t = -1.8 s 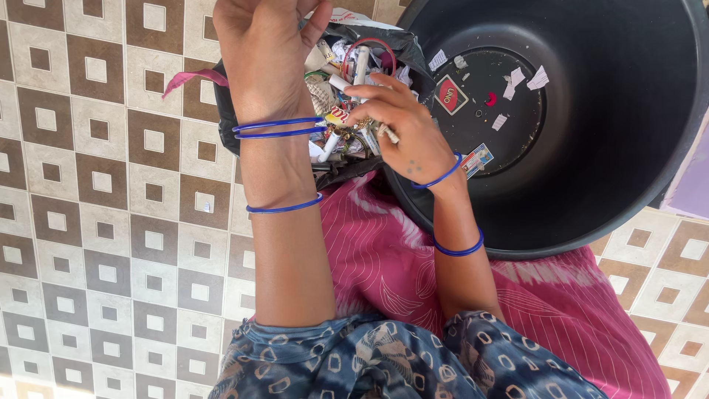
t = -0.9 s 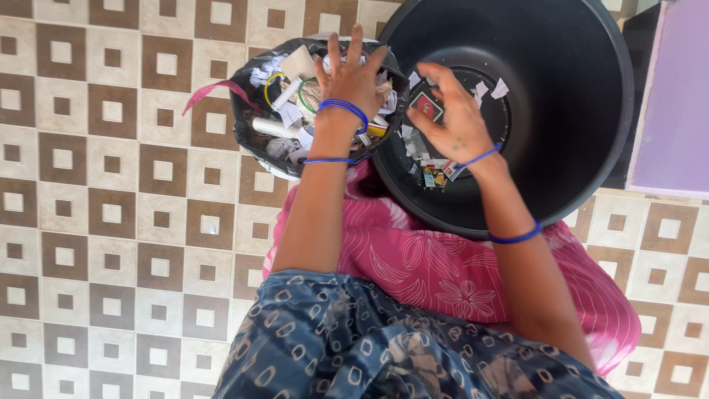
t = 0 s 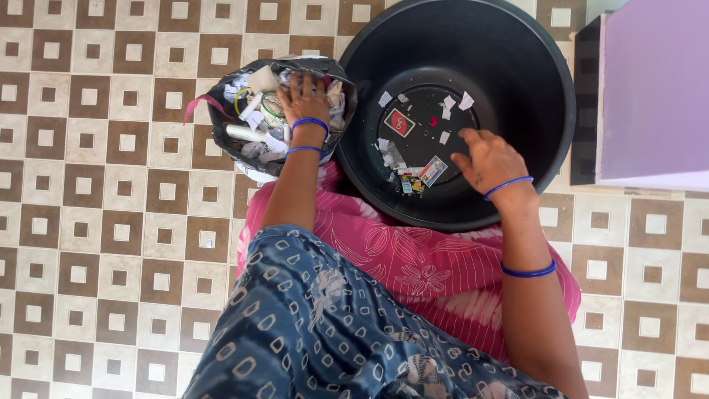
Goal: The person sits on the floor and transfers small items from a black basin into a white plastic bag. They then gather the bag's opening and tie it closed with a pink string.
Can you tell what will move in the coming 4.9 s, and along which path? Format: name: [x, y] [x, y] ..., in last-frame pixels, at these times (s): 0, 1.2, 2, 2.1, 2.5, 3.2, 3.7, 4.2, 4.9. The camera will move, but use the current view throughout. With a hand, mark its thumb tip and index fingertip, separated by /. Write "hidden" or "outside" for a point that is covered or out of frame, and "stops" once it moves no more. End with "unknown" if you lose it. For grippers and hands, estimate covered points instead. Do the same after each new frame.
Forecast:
UNO card with red back and blue face: [400, 123] [400, 123] [400, 123] [400, 123] [402, 113] [406, 132] [404, 138] [348, 125] [223, 95]
blue, white and red printed card: [432, 171] [432, 171] [424, 163] [425, 166] hidden hidden hidden hidden [248, 105]
left hand: [324, 99]/[319, 79] [399, 182]/[400, 179] [404, 170]/[403, 159] [405, 170]/[402, 162] [397, 132]/[394, 125] [396, 147]/[396, 145] [391, 149]/[391, 148] [395, 152]/[395, 153] [235, 116]/[224, 110]
right hand: [455, 157]/[464, 135] [469, 125]/[477, 107] [470, 143]/[487, 127] [470, 141]/[487, 125] [472, 144]/[488, 127] [466, 146]/[481, 127] [462, 149]/[478, 129] [440, 163]/[452, 142] [412, 175]/[422, 150]

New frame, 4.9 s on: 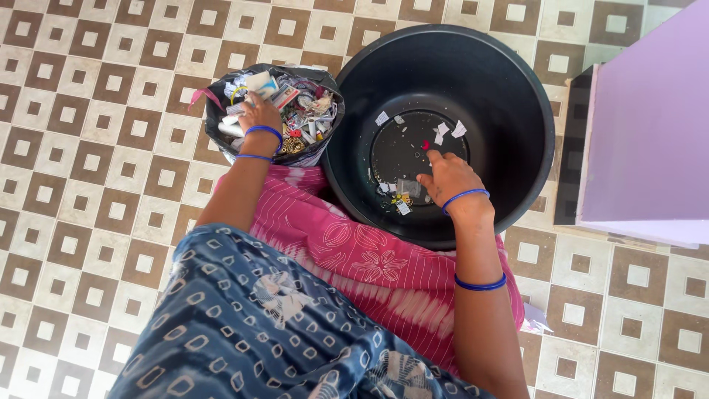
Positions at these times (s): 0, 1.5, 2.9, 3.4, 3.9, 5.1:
blue, white and red printed card: [284, 98] hidden [301, 91] stops
left hand: [269, 109]/[260, 102] [276, 116]/[272, 108] [404, 217]/[427, 190] [406, 204]/[413, 204] [408, 190]/[413, 185] [296, 128]/[295, 120]
right hand: [418, 177]/[431, 157] [432, 182]/[442, 160] [469, 171]/[487, 152] [466, 165]/[484, 147] [467, 161]/[483, 143] [440, 174]/[450, 155]

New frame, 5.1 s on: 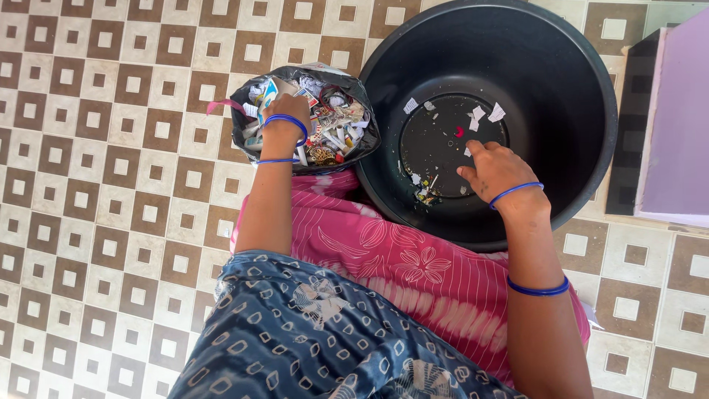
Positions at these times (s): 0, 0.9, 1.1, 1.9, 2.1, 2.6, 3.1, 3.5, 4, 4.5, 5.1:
left hand: [301, 122]/[299, 114] [292, 126]/[289, 121] [294, 119]/[292, 114] [413, 131]/[416, 128] [409, 120]/[405, 113] [400, 102]/[392, 95] [406, 106]/[396, 98] [406, 107]/[397, 100] stops
right hand: [461, 170]/[472, 147] [466, 167]/[477, 143] [469, 167]/[481, 145] [461, 212]/[470, 199] [452, 216]/[455, 201] [438, 200]/[435, 171] [440, 202]/[444, 186] [437, 210]/[436, 190] [433, 208]/[436, 206] [450, 203]/[454, 203] [432, 186]/[441, 185]

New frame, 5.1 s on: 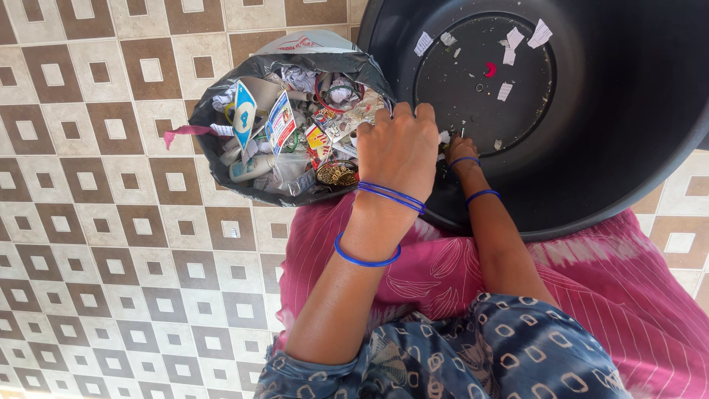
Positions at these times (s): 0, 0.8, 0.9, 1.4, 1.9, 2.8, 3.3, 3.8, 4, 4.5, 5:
small yellow piece: hidden [462, 94] [444, 88] hidden hidden hidden hidden hidden hidden hidden hidden
red crescent-shaped piece: [491, 70] [491, 70] [491, 70] [491, 70] [491, 70] [491, 70] [491, 70] [491, 70] [491, 70] [491, 70] [458, 80]
left hand: [429, 136]/[418, 125] [353, 33]/[348, 34] [328, 19]/[329, 18] [297, 4]/outside outside [361, 35]/[360, 30] [313, 19]/[313, 13] [288, 22]/[291, 11] [295, 22]/[298, 8] [321, 14]/[323, 5] [347, 22]/[348, 7]
right hand: [443, 145]/[452, 139] [465, 103]/[468, 94] [447, 99]/[455, 89] [437, 94]/[435, 84] [460, 142]/[482, 132] [455, 135]/[468, 132] [463, 117]/[473, 107] [348, 134]/[355, 110] [429, 73]/[432, 68] [477, 102]/[479, 85] [461, 106]/[462, 96]

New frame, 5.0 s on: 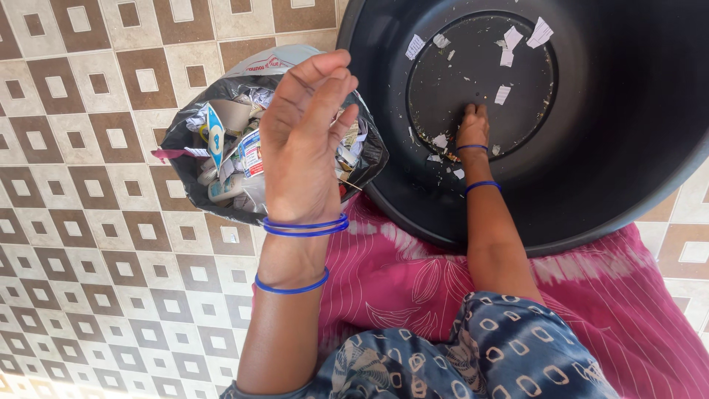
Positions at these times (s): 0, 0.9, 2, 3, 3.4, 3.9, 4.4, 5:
red crescent-shaped piece: [444, 114] [339, 156] [263, 135] stops
white lined paper scrap: [503, 95] [503, 95] [503, 95] [503, 95] [503, 95] [479, 104] hidden hidden
bunch of torn white paper scraps: [523, 39] [523, 39] [523, 39] [400, 64] [426, 143] [418, 156] [418, 156] [417, 173]
left hand: [335, 79]/[336, 59] [225, 105]/[222, 77] [335, 141]/[331, 126] [334, 138]/[331, 123] [400, 165]/[382, 145] [403, 174]/[383, 140] [400, 175]/[378, 139] [395, 166]/[380, 137]
right hand: [467, 117]/[468, 107] [344, 175]/[347, 162] [397, 91]/[402, 53] [380, 96]/[400, 71] [453, 147]/[451, 129] [452, 121]/[476, 93] [422, 109]/[431, 80] [429, 176]/[436, 144]

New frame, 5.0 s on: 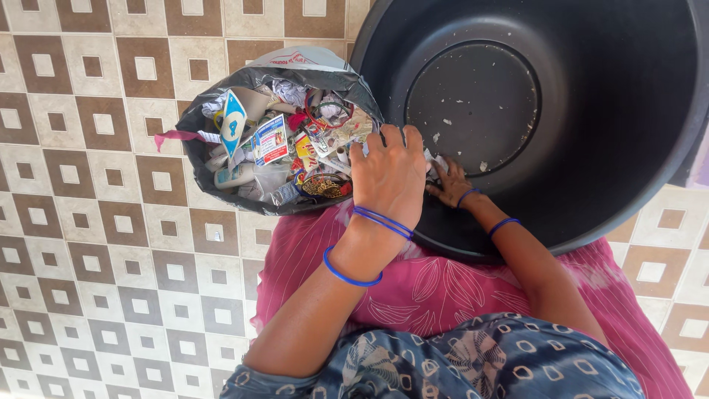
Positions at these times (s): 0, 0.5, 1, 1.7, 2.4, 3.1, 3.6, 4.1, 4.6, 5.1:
bunch of torn white paper scraps: [435, 165] [442, 169] [427, 160] hidden hidden [431, 172] [429, 166] [433, 165] [439, 163] [461, 180]
left hand: [414, 159]/[403, 132] [409, 160]/[408, 133] [408, 154]/[399, 122] [415, 156]/[401, 122] [416, 155]/[401, 123] [417, 155]/[402, 123] [413, 155]/[402, 123] [415, 154]/[398, 123] [420, 153]/[399, 124] [386, 137]/[358, 119]
right hand: [429, 187]/[436, 158] [426, 183]/[450, 164] [430, 136]/[452, 106] [408, 147]/[435, 118] [401, 161]/[414, 129] [426, 162]/[435, 132] [424, 182]/[436, 154] [422, 168]/[456, 156] [433, 170]/[436, 165] [467, 162]/[468, 157]

